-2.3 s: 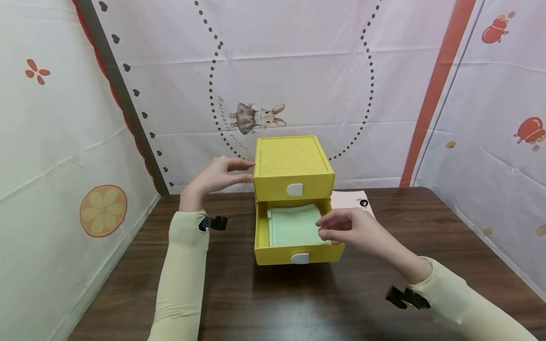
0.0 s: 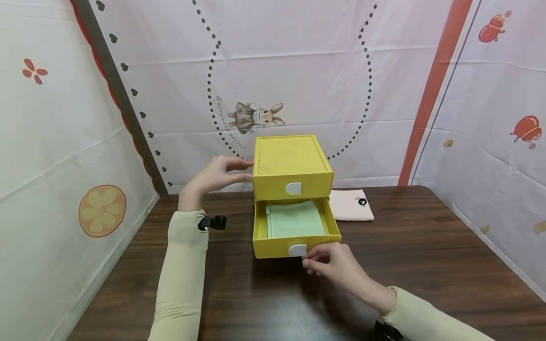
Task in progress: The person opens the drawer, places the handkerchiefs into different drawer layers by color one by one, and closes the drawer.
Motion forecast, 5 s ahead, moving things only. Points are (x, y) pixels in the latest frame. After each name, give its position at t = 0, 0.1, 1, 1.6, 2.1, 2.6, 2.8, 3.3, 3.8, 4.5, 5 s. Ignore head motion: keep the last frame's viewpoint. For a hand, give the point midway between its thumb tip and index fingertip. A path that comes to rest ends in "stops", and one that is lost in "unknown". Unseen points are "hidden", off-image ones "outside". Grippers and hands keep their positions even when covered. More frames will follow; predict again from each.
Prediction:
yellow drawer with white handle: (296, 244) (296, 242) (295, 227) (293, 219) (292, 213) stops
right hand: (299, 264) (299, 262) (298, 243) (295, 231) (294, 224) (294, 220) (293, 219) (294, 224) (296, 232) (294, 237) (296, 244)

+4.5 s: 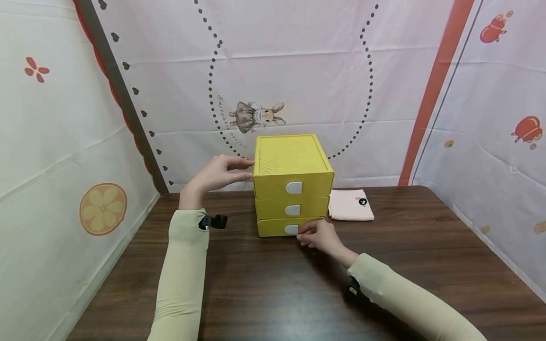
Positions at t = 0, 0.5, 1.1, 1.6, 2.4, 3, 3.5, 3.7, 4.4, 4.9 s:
yellow drawer with white handle: (291, 228) (292, 235) (293, 244) (294, 254) (295, 265) (296, 269) stops
right hand: (295, 237) (296, 244) (298, 255) (300, 267) (302, 278) (303, 285) (303, 290) (303, 290) (319, 286) (333, 278)

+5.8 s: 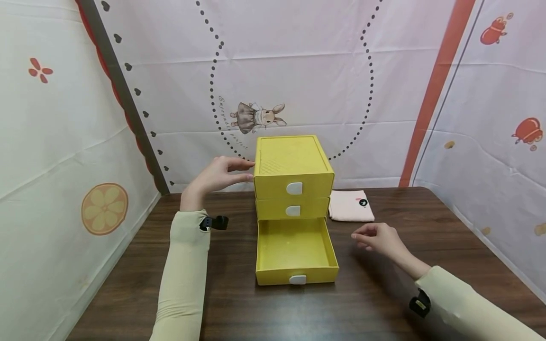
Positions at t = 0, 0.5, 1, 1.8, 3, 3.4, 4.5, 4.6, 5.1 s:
pink folded handkerchief: (351, 207) (351, 207) (351, 207) (349, 206) (350, 205) (351, 205) (357, 208) (358, 209) (362, 210)
right hand: (350, 237) (355, 222) (361, 210) (361, 206) (357, 206) (358, 204) (363, 202) (364, 202) (370, 204)

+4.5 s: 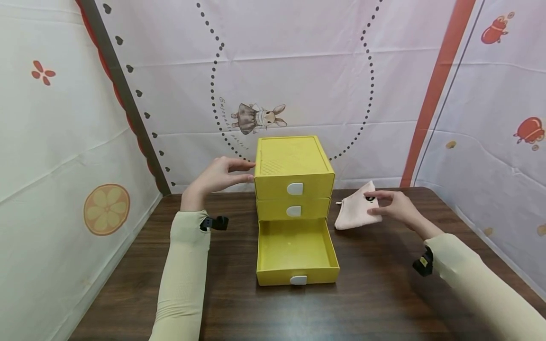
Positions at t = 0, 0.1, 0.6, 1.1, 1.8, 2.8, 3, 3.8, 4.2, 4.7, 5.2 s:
pink folded handkerchief: (357, 208) (358, 209) (363, 210) (368, 215) (365, 226) (337, 229) (328, 232) (308, 235) (299, 235) (292, 236) (288, 239)
right hand: (364, 202) (365, 202) (370, 204) (377, 208) (375, 217) (347, 221) (336, 224) (313, 226) (303, 223) (295, 226) (289, 233)

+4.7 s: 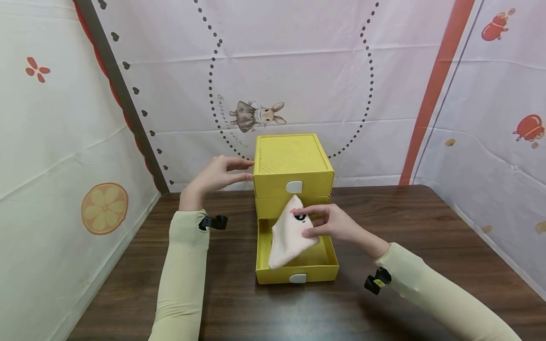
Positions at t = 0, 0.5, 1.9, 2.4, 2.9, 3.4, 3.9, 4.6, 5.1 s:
pink folded handkerchief: (291, 235) (286, 238) (293, 245) stops
right hand: (294, 224) (289, 232) (302, 243) (302, 246) (304, 245) (304, 245) (303, 245) (309, 237) (309, 241)

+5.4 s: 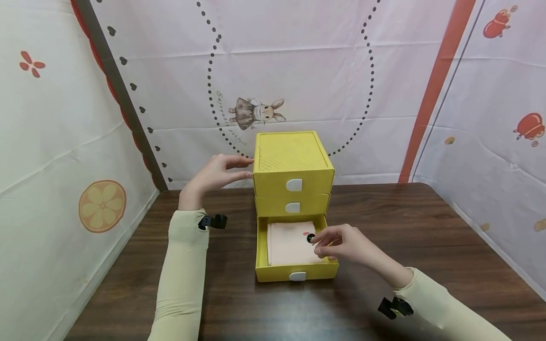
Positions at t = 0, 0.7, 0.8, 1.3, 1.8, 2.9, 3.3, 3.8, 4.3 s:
yellow drawer with white handle: (297, 269) (297, 269) (297, 269) (297, 269) (296, 269) (295, 261) (295, 254) (294, 246) (294, 238)
right hand: (312, 250) (315, 271) (315, 274) (308, 285) (302, 289) (301, 277) (299, 268) (298, 258) (297, 248)

